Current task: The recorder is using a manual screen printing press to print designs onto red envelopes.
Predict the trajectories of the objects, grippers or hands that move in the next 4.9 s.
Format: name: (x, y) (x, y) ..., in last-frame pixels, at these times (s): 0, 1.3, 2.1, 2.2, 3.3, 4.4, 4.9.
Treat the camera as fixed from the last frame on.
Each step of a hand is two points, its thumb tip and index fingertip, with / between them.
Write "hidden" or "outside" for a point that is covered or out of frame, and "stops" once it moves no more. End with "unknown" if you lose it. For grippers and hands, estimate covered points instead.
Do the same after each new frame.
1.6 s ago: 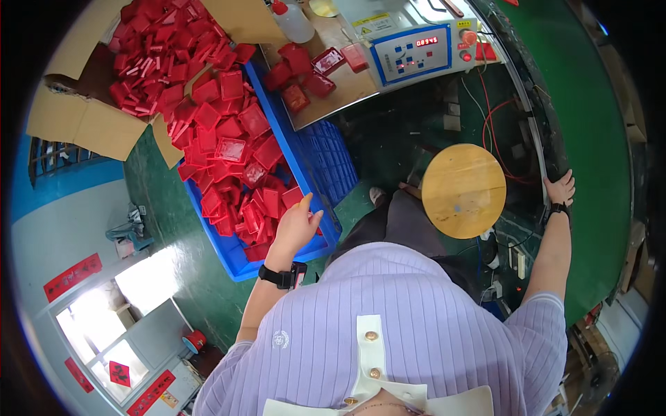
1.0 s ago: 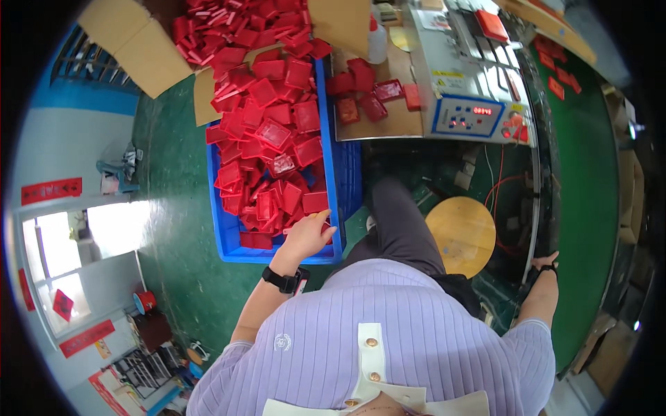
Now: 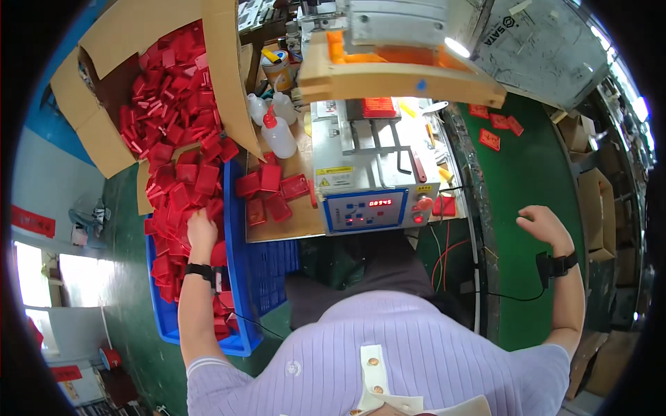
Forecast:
red plastic case: (379, 106) (376, 100) (523, 204) stops
red plastic case: hidden (332, 161) (324, 183) (325, 176) (387, 113) hidden hidden
left hand: (209, 221)/(205, 211) (316, 149)/(315, 135) (320, 190)/(314, 153) (323, 180)/(317, 148) (388, 104)/(385, 87) (213, 173)/(207, 169) (207, 163)/(202, 158)
right hand: (521, 221)/(524, 215) (378, 118)/(372, 81) (468, 188)/(483, 171) (466, 188)/(478, 173) (473, 191)/(473, 185) (492, 173)/(488, 168) (458, 127)/(455, 122)

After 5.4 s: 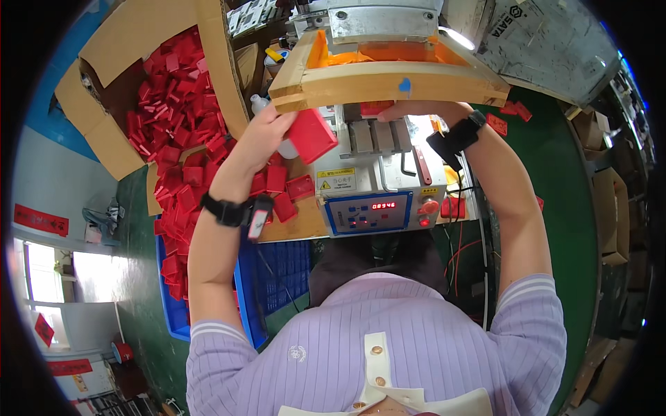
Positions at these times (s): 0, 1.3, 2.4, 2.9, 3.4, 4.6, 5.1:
red plastic case: (376, 107) (536, 187) (540, 237) stops
red plastic case: (311, 135) (387, 107) hidden (558, 200) stops
red plastic case: hidden hidden hidden (236, 148) (359, 112) hidden hidden
left hand: (294, 109)/(303, 101) (405, 126)/(390, 88) (218, 157)/(215, 154) (216, 141)/(219, 130) (336, 87)/(334, 77) (265, 182)/(263, 184) (283, 183)/(280, 166)
right hand: (383, 118)/(375, 87) (528, 194)/(541, 173) (528, 178)/(536, 163) (417, 117)/(420, 90) (417, 119)/(416, 79) (552, 191)/(569, 195) (525, 158)/(536, 143)

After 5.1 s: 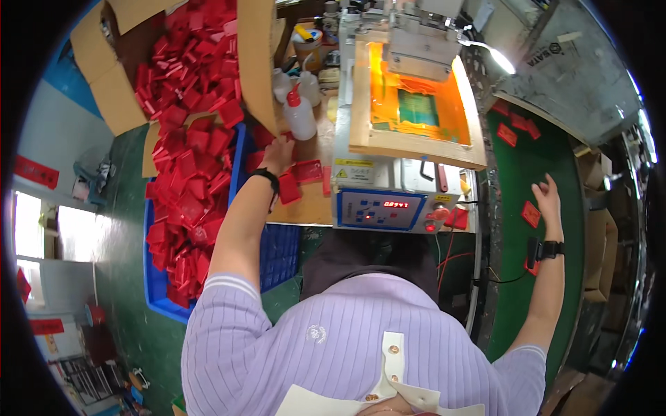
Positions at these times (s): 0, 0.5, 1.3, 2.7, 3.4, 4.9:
red plastic case: hidden hidden (537, 146) hidden (550, 303) (550, 303)
red plastic case: (292, 158) (298, 158) (425, 109) hidden (431, 111) (536, 274)
left hand: (292, 162)/(293, 144) (293, 147)/(295, 133) (420, 90)/(410, 71) (291, 152)/(294, 140) (297, 159)/(292, 144) (427, 144)/(430, 127)
right hand: (535, 186)/(547, 175) (466, 133)/(471, 108) (500, 149)/(512, 111) (548, 250)/(560, 246) (415, 127)/(409, 94) (514, 215)/(529, 199)

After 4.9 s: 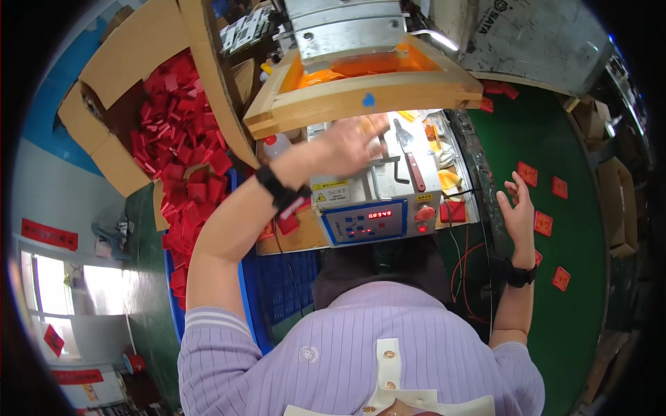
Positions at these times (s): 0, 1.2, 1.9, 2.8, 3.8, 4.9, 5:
red plastic case: hidden hidden (430, 122) (563, 224) stops
red plastic case: hidden (269, 195) (264, 184) (365, 122) hidden (378, 112) (419, 118)
left hand: (382, 151)/(385, 133) (271, 204)/(263, 195) (247, 179)/(246, 164) (365, 95)/(364, 86) (277, 200)/(266, 182) (265, 181)/(263, 169) (260, 175)/(261, 163)
right hand: (503, 194)/(516, 173) (451, 141)/(450, 123) (412, 142)/(417, 93) (547, 188)/(559, 178) (505, 162)/(505, 149) (373, 136)/(370, 92) (411, 143)/(420, 99)

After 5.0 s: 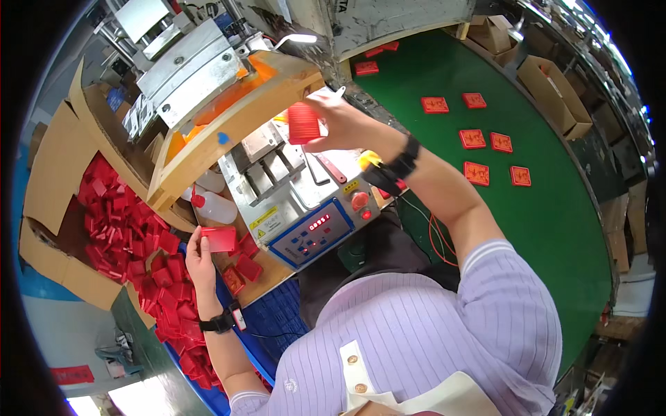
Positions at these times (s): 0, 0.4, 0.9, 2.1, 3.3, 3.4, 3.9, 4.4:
red plastic case: (303, 123) (427, 132) (418, 135) hidden (424, 130) stops
red plastic case: (219, 239) (242, 182) (270, 146) hidden (265, 147) (259, 145) (369, 121) (463, 147)
left hand: (202, 241)/(199, 229) (219, 176)/(219, 162) (267, 138)/(264, 124) (240, 246)/(233, 238) (245, 256)/(241, 246) (245, 255)/(240, 247) (221, 248)/(216, 242) (203, 255)/(195, 245)
right hand: (310, 148)/(300, 104) (422, 133)/(436, 112) (420, 132)/(424, 115) (380, 125)/(378, 113) (278, 159)/(255, 133) (271, 158)/(250, 133) (367, 147)/(378, 108) (427, 156)/(443, 138)

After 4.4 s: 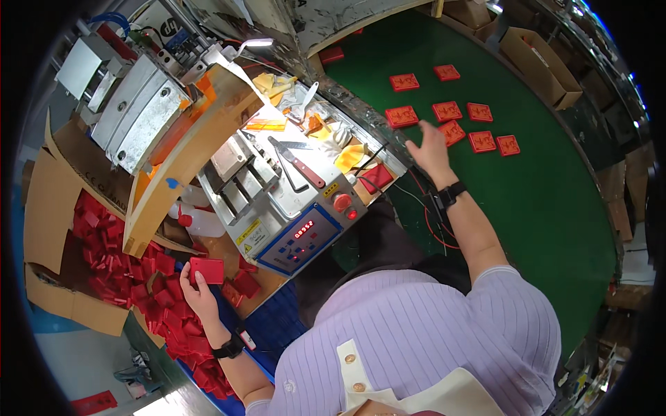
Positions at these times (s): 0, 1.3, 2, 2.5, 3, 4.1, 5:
red plastic case: (206, 271) (226, 177) hidden hidden (225, 168) (405, 130) (428, 116)
red plastic case: hidden hidden hidden (217, 264) (209, 214) hidden hidden
left hand: (196, 275)/(188, 266) (277, 221)/(277, 208) (209, 257)/(209, 258) (216, 267)/(209, 262) (184, 211)/(183, 197) (220, 286)/(236, 293) (176, 282)/(169, 278)
right hand: (410, 144)/(425, 123) (398, 143)/(399, 128) (405, 141)/(404, 129) (331, 112)/(325, 90) (242, 163)/(226, 141) (403, 139)/(419, 117) (398, 99)/(401, 77)

